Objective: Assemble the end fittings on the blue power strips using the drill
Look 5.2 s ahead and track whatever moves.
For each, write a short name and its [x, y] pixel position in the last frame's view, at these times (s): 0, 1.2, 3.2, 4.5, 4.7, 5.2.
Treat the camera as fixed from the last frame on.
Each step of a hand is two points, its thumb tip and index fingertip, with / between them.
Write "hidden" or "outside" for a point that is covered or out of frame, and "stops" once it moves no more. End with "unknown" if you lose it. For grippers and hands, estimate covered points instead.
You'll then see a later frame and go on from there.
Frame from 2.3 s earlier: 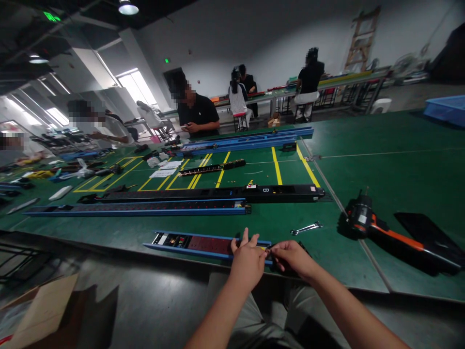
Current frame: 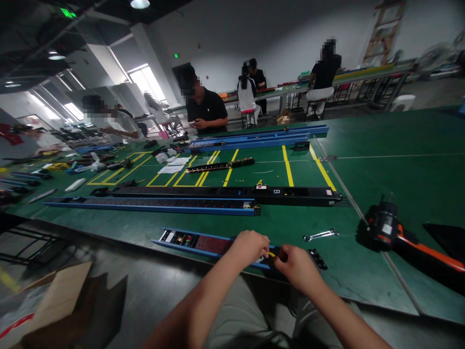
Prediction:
left hand: [268, 255]/[269, 253] [271, 259]/[276, 263] [268, 253]/[268, 256] [268, 253]/[269, 256] [269, 254]/[270, 256] [274, 263]/[273, 260]
right hand: [278, 259]/[281, 264] [278, 258]/[283, 266] [271, 259]/[275, 264] [272, 261]/[277, 268] [275, 261]/[280, 270] [288, 255]/[287, 262]

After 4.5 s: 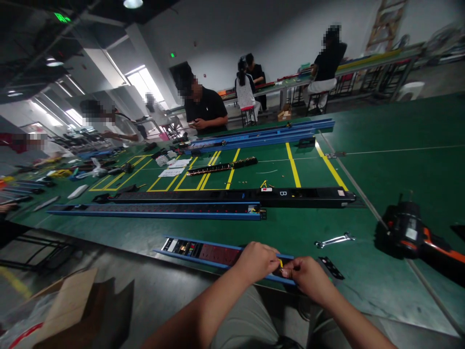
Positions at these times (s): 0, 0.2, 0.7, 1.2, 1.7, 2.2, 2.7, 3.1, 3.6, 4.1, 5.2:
left hand: [277, 263]/[278, 265] [278, 263]/[279, 266] [285, 276]/[284, 272] [277, 271]/[282, 274] [277, 272]/[283, 277] [281, 272]/[286, 275] [290, 276]/[292, 277] [292, 274]/[293, 274] [296, 273]/[286, 273] [295, 277]/[285, 267] [295, 279]/[285, 265]
right hand: [281, 272]/[288, 280] [285, 273]/[291, 282] [300, 266]/[298, 272] [283, 270]/[293, 280] [279, 267]/[292, 279] [288, 269]/[300, 281] [293, 266]/[301, 279] [295, 267]/[299, 279] [293, 272]/[296, 285] [293, 271]/[295, 285] [296, 276]/[295, 283]

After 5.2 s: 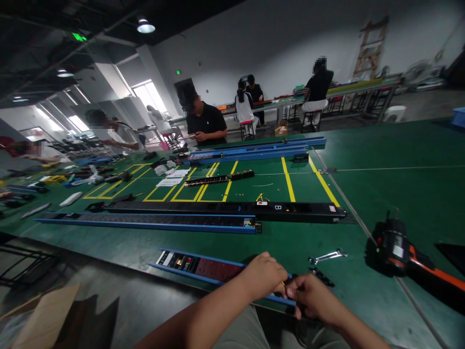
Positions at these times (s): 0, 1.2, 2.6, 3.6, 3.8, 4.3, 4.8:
left hand: [288, 296]/[279, 281] [231, 192]/[229, 192] [282, 290]/[285, 291] [280, 287]/[284, 289] [282, 288]/[286, 290] [287, 294]/[281, 285] [288, 289]/[287, 285]
right hand: [289, 293]/[288, 300] [287, 294]/[287, 301] [286, 285]/[297, 302] [289, 291]/[288, 301] [288, 290]/[283, 295] [290, 289]/[289, 294] [293, 286]/[293, 292]

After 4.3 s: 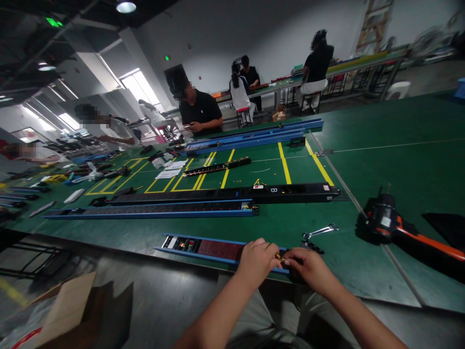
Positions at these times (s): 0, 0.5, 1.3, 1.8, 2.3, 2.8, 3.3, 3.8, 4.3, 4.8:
black end cap bracket: [313, 247] [313, 247] [313, 247] [313, 247] [312, 249] [309, 258] [296, 264] [295, 264] [294, 265] [292, 260]
left hand: [282, 265]/[277, 258] [283, 260]/[282, 257] [286, 259]/[283, 249] [288, 263]/[296, 260] [282, 261]/[289, 263] [281, 259]/[287, 262] [281, 259]/[285, 262] [280, 262]/[286, 266] [286, 262]/[287, 264] [288, 258]/[281, 247]
right hand: [285, 260]/[284, 265] [288, 258]/[288, 263] [292, 267]/[294, 270] [297, 267]/[291, 271] [318, 252]/[311, 244] [311, 256]/[306, 254] [299, 265]/[287, 255] [311, 268]/[298, 269] [306, 271]/[299, 273] [294, 260]/[299, 266]

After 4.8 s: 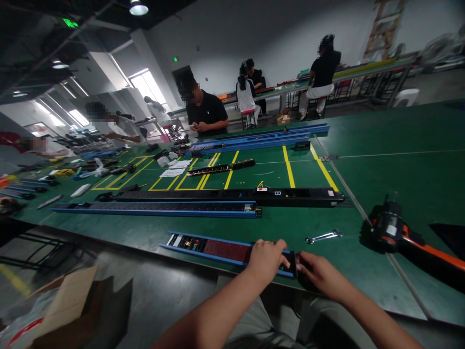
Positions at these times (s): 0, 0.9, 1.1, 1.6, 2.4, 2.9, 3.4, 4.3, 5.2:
short blue power strip: [225, 251] [226, 251] [225, 251] [228, 253] [230, 255] [231, 255] [231, 255] [232, 256] [236, 259]
black end cap bracket: [295, 265] [296, 263] [296, 265] [301, 268] [305, 268] [306, 272] [306, 272] [307, 269] [309, 274]
left hand: [290, 262]/[284, 251] [291, 261]/[297, 249] [295, 264]/[298, 252] [298, 267]/[298, 257] [301, 274]/[294, 258] [314, 299]/[297, 269] [306, 294]/[293, 266] [309, 290]/[298, 272] [319, 295]/[306, 276]
right hand: [297, 264]/[301, 271] [299, 267]/[299, 272] [299, 267]/[300, 274] [305, 273]/[309, 282] [311, 278]/[318, 286] [313, 278]/[314, 286] [310, 277]/[313, 286] [311, 280]/[317, 285] [318, 287]/[324, 290]

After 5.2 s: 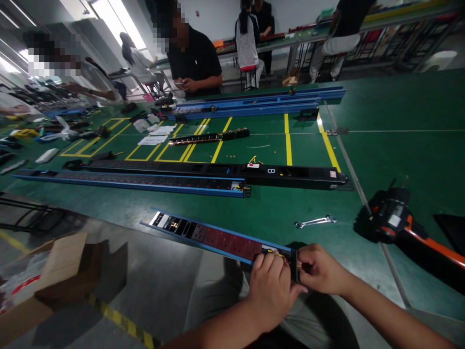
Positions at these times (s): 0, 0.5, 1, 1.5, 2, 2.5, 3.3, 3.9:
left hand: [301, 282]/[291, 262] [294, 275]/[290, 267] [298, 279]/[291, 263] [297, 284]/[291, 265] [297, 278]/[292, 265] [294, 275]/[294, 269] [287, 269]/[296, 264] [289, 267]/[288, 268]
right hand: [302, 273]/[307, 277] [300, 271]/[305, 279] [297, 266]/[302, 278] [300, 268]/[301, 275] [300, 271]/[303, 277] [299, 267]/[299, 274] [297, 268]/[300, 275] [300, 272]/[296, 255]

